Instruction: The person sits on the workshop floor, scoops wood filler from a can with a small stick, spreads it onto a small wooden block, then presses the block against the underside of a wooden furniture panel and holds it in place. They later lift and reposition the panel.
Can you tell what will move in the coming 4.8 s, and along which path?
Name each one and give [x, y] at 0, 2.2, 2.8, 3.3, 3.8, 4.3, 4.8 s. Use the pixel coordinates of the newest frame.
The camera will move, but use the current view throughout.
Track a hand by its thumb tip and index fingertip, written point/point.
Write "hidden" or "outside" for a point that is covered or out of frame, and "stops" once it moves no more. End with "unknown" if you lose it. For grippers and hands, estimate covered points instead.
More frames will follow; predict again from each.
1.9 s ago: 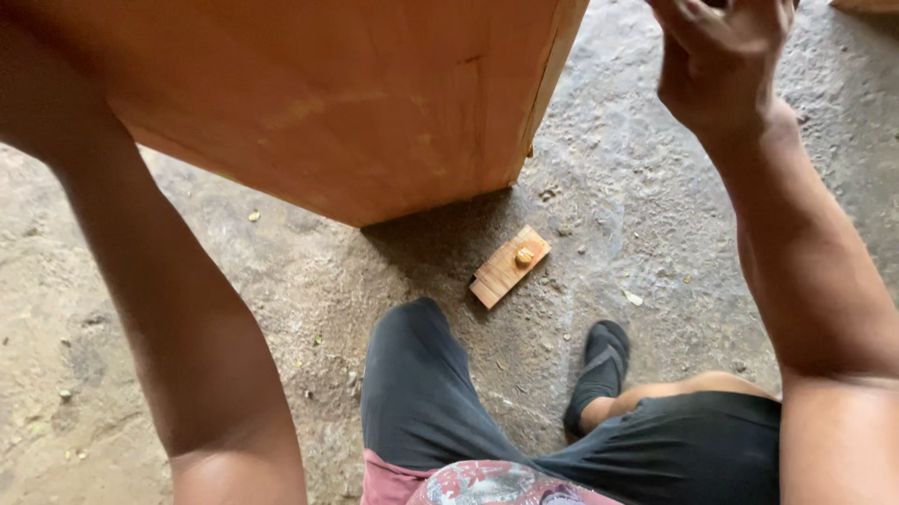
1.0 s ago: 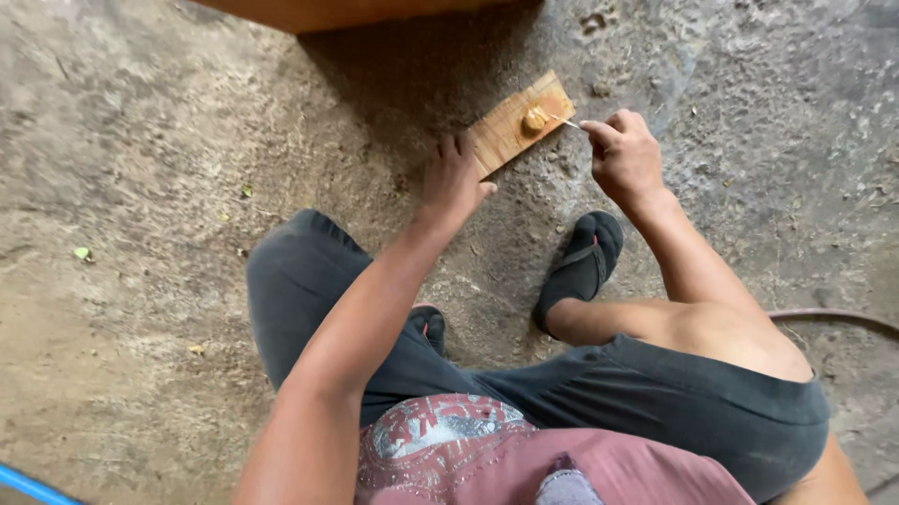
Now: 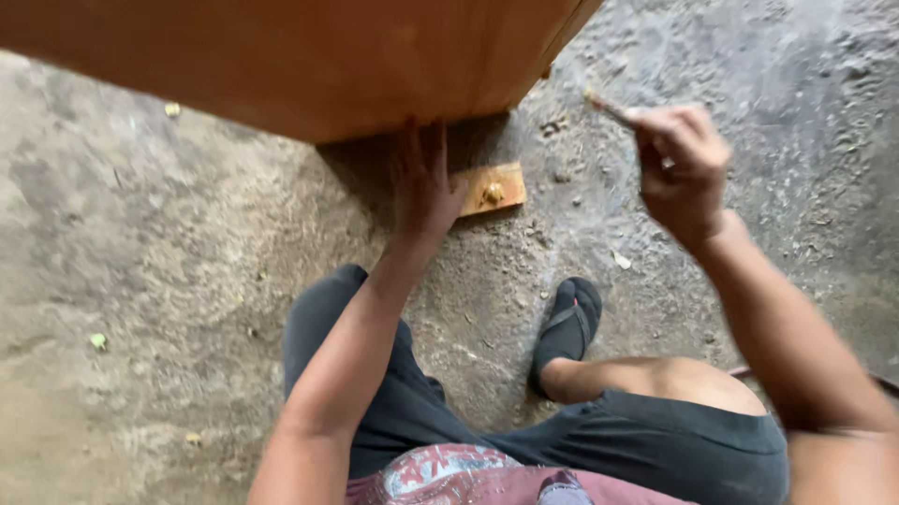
thin metal putty knife: [621, 114] hidden hidden outside outside outside outside
left hand: [462, 177]/[438, 113] [466, 114]/[401, 33] [465, 107]/[396, 24] [466, 98]/[396, 21] [465, 103]/[399, 33] stops

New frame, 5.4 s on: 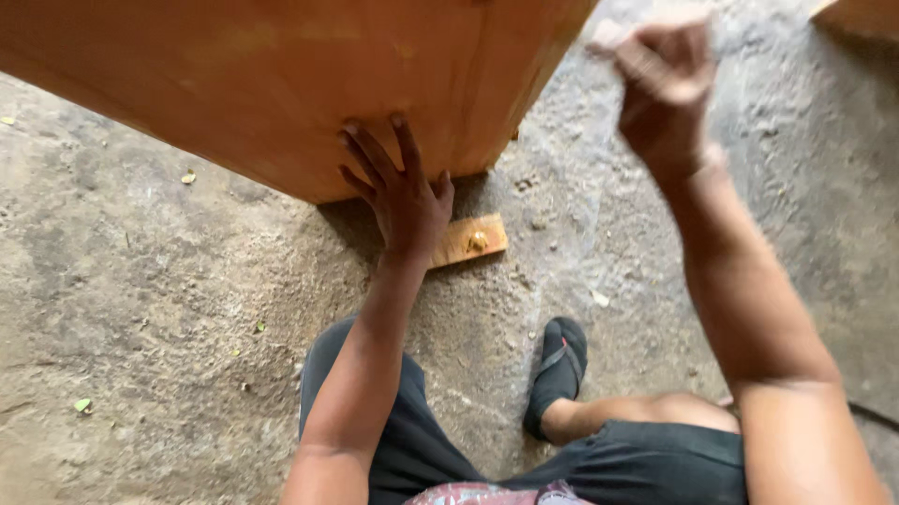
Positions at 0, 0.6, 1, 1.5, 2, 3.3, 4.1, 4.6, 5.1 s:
thin metal putty knife: [607, 38] outside outside outside outside outside [558, 206] [502, 259] [545, 250]
left hand: [453, 167]/[393, 100] [455, 160]/[394, 87] [456, 156]/[393, 86] [458, 152]/[392, 81] [455, 145]/[394, 78] [445, 164]/[395, 97] [451, 247]/[420, 190] [443, 278]/[427, 233] [456, 244]/[437, 208]
right hand: [616, 61]/[592, 57] outside outside outside outside outside [580, 214]/[565, 205] [521, 268]/[505, 259] [563, 261]/[554, 253]

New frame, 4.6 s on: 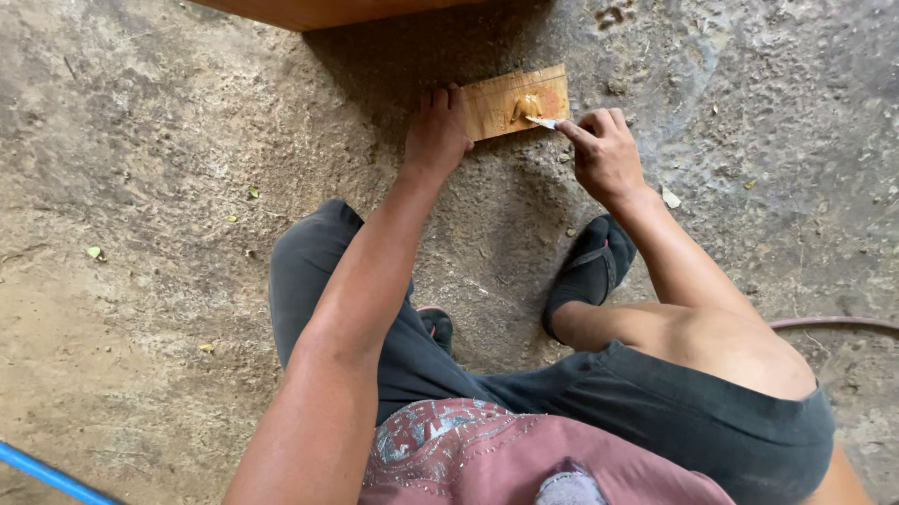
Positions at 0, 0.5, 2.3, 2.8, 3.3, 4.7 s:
thin metal putty knife: [552, 123] [617, 121] outside outside outside outside
left hand: [472, 142]/[456, 76] [493, 98]/[473, 39] outside outside outside outside
right hand: [576, 139]/[557, 125] [639, 139]/[629, 127] outside outside outside outside

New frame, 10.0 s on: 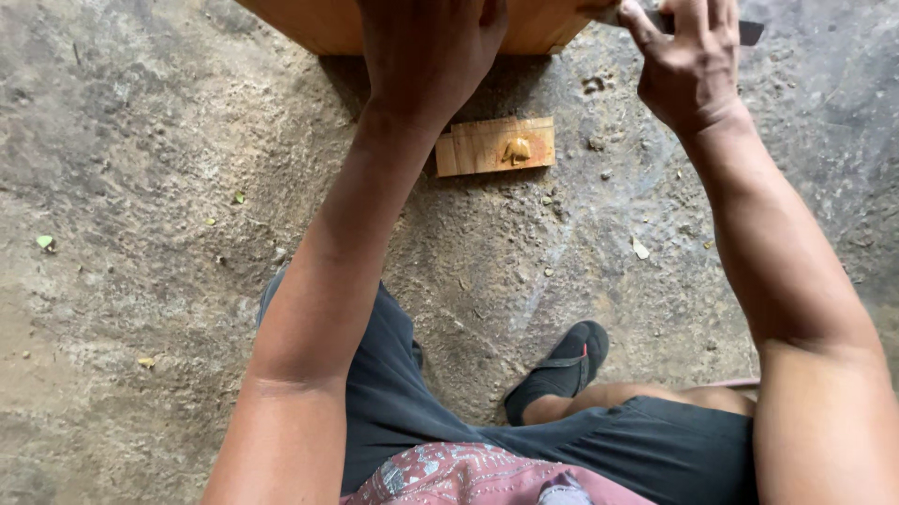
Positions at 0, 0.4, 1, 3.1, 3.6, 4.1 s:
thin metal putty knife: [666, 22] [570, 141] [541, 166] hidden hidden [620, 27]
right hand: [677, 23]/[633, 15] [586, 137]/[568, 138] [568, 165]/[538, 161] unknown

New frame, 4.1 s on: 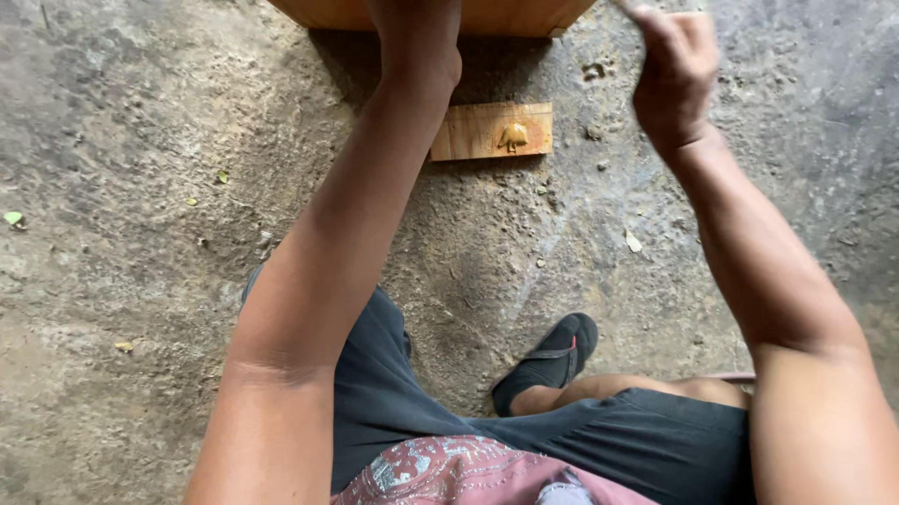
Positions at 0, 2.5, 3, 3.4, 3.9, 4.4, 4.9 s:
thin metal putty knife: [627, 8] hidden [475, 17] [485, 30] [489, 32] [518, 110] [536, 158]
left hand: outside/[354, 7] [395, 39]/outside [386, 31]/outside [384, 20]/outside [407, 16]/outside [450, 74]/[428, 41] [456, 153]/[454, 101]

